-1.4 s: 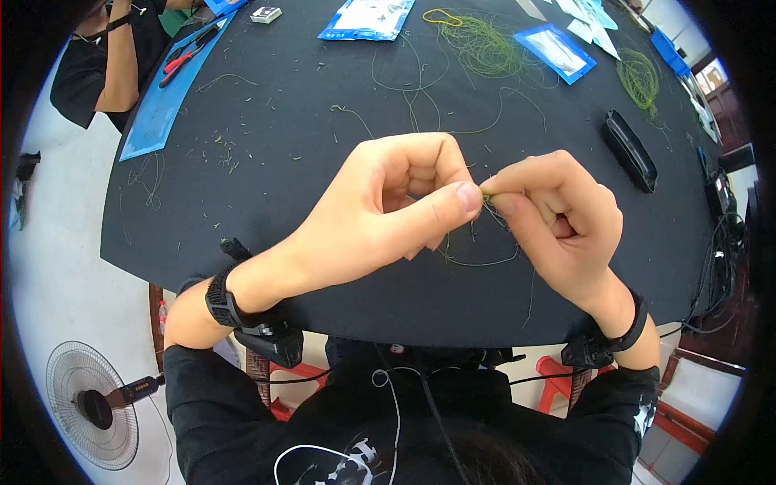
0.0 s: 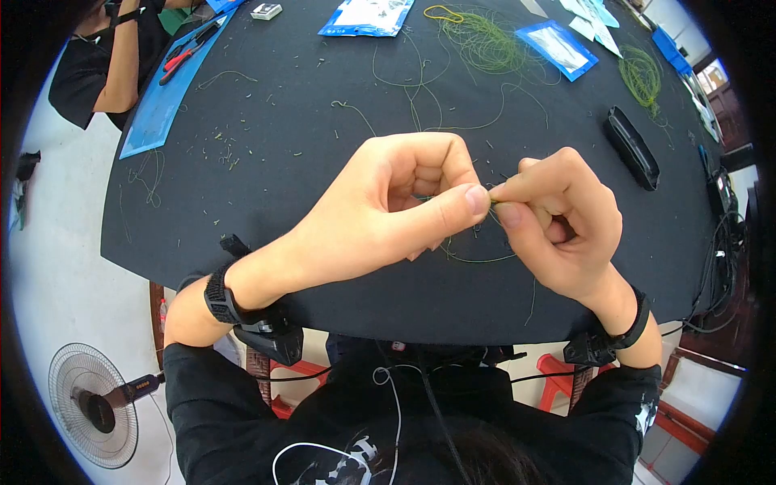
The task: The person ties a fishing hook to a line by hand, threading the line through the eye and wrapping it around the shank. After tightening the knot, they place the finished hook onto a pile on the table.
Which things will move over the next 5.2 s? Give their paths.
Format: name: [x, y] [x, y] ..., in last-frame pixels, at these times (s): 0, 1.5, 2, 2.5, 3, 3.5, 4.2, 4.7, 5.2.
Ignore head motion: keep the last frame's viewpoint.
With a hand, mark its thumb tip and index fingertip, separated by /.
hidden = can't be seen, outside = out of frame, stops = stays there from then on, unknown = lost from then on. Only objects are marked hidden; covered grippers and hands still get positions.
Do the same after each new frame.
green fishing line with hooks: [491, 204] [500, 205] [512, 207] [447, 79] [435, 198] [437, 194] [467, 186] [499, 174] [518, 146]
left hand: [487, 194]/[455, 213] [466, 205]/[474, 188] [470, 209]/[480, 191] [352, 50]/[359, 36] outside outside [412, 67]/[407, 66] [489, 160]/[480, 151] [514, 145]/[502, 141]
right hand: [499, 207]/[504, 196] [516, 205]/[517, 182] [582, 191]/[559, 129] [540, 141]/[520, 118] [511, 143]/[489, 123] [531, 198]/[528, 173] [518, 183]/[525, 174] [513, 176]/[519, 171] [531, 141]/[531, 129]

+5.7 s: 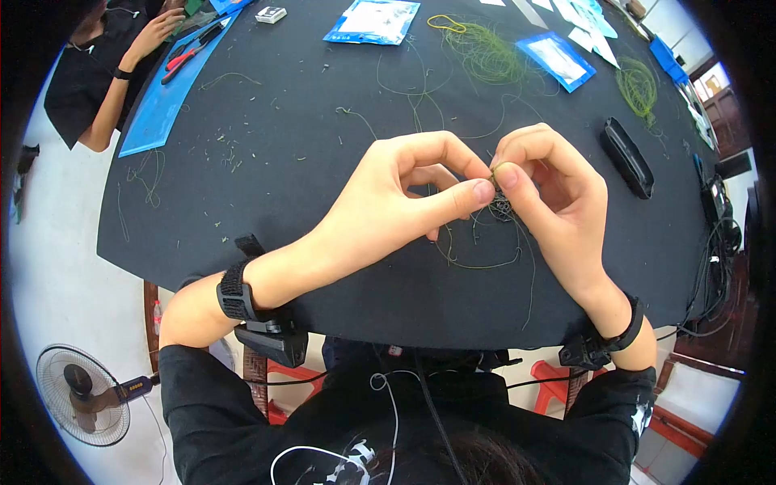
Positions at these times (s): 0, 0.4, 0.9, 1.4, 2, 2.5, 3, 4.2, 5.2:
green fishing line with hooks: [493, 182] [474, 187] [465, 183] [481, 186] [488, 189] [489, 193] [485, 182] [480, 78] [490, 202]
left hand: [486, 194]/[482, 184] [463, 202]/[462, 190] [457, 198]/[446, 195] [469, 199]/[467, 188] [471, 202]/[466, 193] [465, 211]/[466, 201] [468, 200]/[469, 186] [404, 91]/[396, 96] [478, 208]/[470, 202]
right hand: [499, 176]/[499, 167] [482, 176]/[483, 166] [475, 183]/[477, 173] [484, 179]/[501, 179] [486, 187]/[511, 190] [489, 186]/[510, 188] [490, 180]/[505, 178] [599, 89]/[586, 86] unknown

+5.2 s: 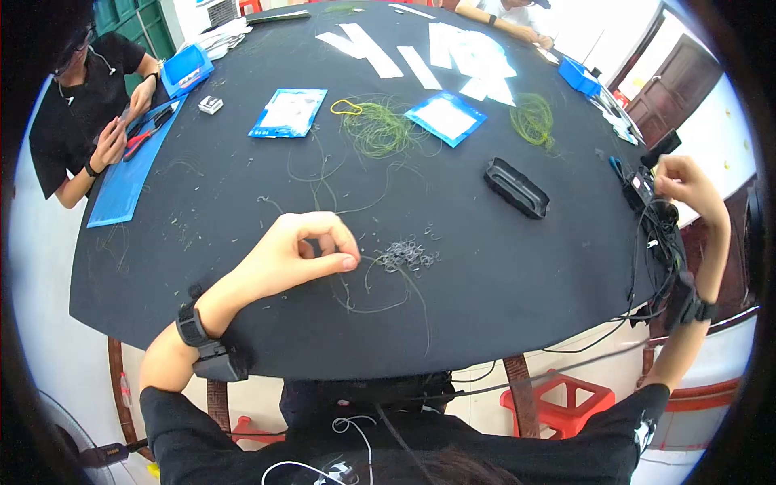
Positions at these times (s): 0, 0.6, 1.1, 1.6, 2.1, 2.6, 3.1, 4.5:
green fishing line with hooks: [366, 258] [336, 248] [340, 251] [330, 243] [330, 244] [350, 256] [336, 265] [336, 265]
left hand: [356, 264]/[351, 261] [339, 230]/[336, 228] [344, 234]/[340, 233] [327, 214]/[329, 217] [330, 218]/[330, 222] [337, 242]/[344, 241] [323, 241]/[341, 214] [321, 229]/[329, 212]
right hand: [656, 184]/[663, 190] [591, 93]/[595, 101] [587, 99]/[584, 106] [652, 396]/[618, 390] [605, 389]/[577, 388] [383, 187]/[380, 209] [395, 182]/[395, 196] [426, 162]/[417, 158]

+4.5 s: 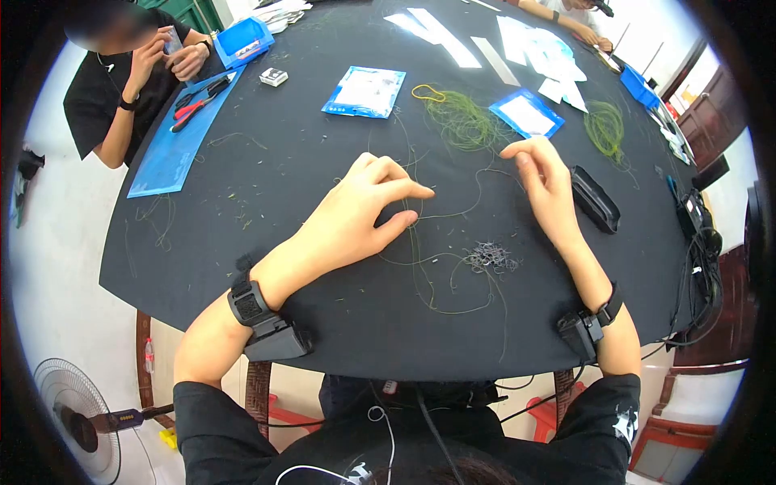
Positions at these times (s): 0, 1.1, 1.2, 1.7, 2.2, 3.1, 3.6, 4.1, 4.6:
green fishing line strand: hidden hidden hidden hidden hidden [473, 222] [460, 229] [483, 153] [515, 190]
left hand: [409, 220]/[422, 203] [412, 203]/[380, 224] [414, 201]/[400, 210] [473, 138]/[491, 101] [443, 121]/[466, 99] [464, 219]/[467, 206] [445, 204]/[447, 207] [388, 149]/[403, 155] [451, 224]/[447, 227]
right hand: [519, 163]/[510, 156] [529, 165]/[515, 145] [526, 164]/[513, 144] [523, 160]/[510, 147] [615, 134]/[612, 123] [483, 237]/[478, 222] [470, 244]/[461, 241] [554, 157]/[531, 164] [546, 160]/[527, 173]

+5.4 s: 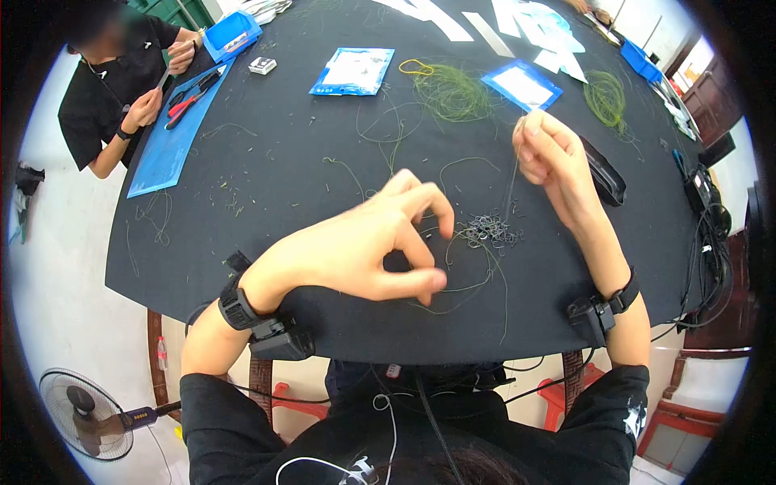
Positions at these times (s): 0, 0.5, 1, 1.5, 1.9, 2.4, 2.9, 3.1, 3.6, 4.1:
green fishing line with hooks: [452, 249] [473, 242] [492, 257] [456, 236] [454, 235] [455, 236] [451, 235] [445, 234] [437, 238] [437, 240]
green fishing line strand: [513, 176] [484, 211] [498, 218] [485, 207] [463, 212] [460, 212] [452, 208] [449, 200] [454, 207] [456, 209]
left hand: [434, 292]/[416, 283] [445, 248]/[466, 232] [467, 291]/[491, 278] [453, 206]/[455, 198] [449, 204]/[453, 199] [454, 216]/[452, 201] [440, 213]/[436, 198] [438, 191]/[433, 189] [444, 196]/[446, 197] [447, 201]/[450, 201]
right hand: [529, 125]/[518, 140] [491, 202]/[494, 196] [507, 201]/[508, 204] [496, 181]/[495, 183] [467, 208]/[456, 160] [464, 209]/[463, 201] [458, 203]/[457, 205] [459, 200]/[456, 205] [452, 222]/[448, 233] [455, 215]/[451, 230]

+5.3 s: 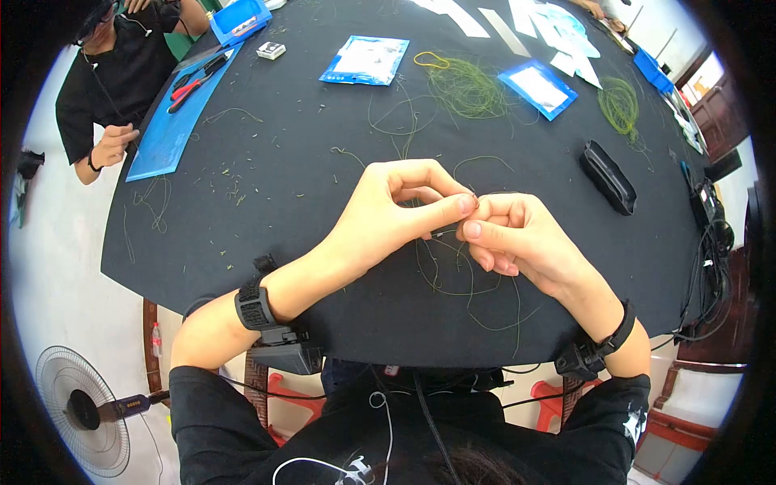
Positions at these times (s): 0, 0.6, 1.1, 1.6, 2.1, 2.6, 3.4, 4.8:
green fishing line with hooks: [449, 242] [454, 260] [463, 243] [467, 246] [465, 249] [466, 247] [468, 243] [459, 237]
green fishing line strand: [470, 215] [468, 234] [473, 205] [484, 205] [486, 207] [481, 210] [482, 216] [492, 207]
left hand: [467, 207]/[467, 206] [473, 214]/[469, 216] [464, 204]/[455, 203] [475, 218]/[476, 208] [467, 197]/[484, 201] [476, 211]/[477, 220] [469, 219]/[469, 215] [456, 197]/[448, 201]
right hand: [469, 229]/[470, 240] [461, 242]/[460, 250] [482, 209]/[478, 185] [489, 201]/[490, 193] [492, 204]/[497, 197] [491, 208]/[495, 201] [492, 215]/[497, 210] [600, 169]/[571, 194]

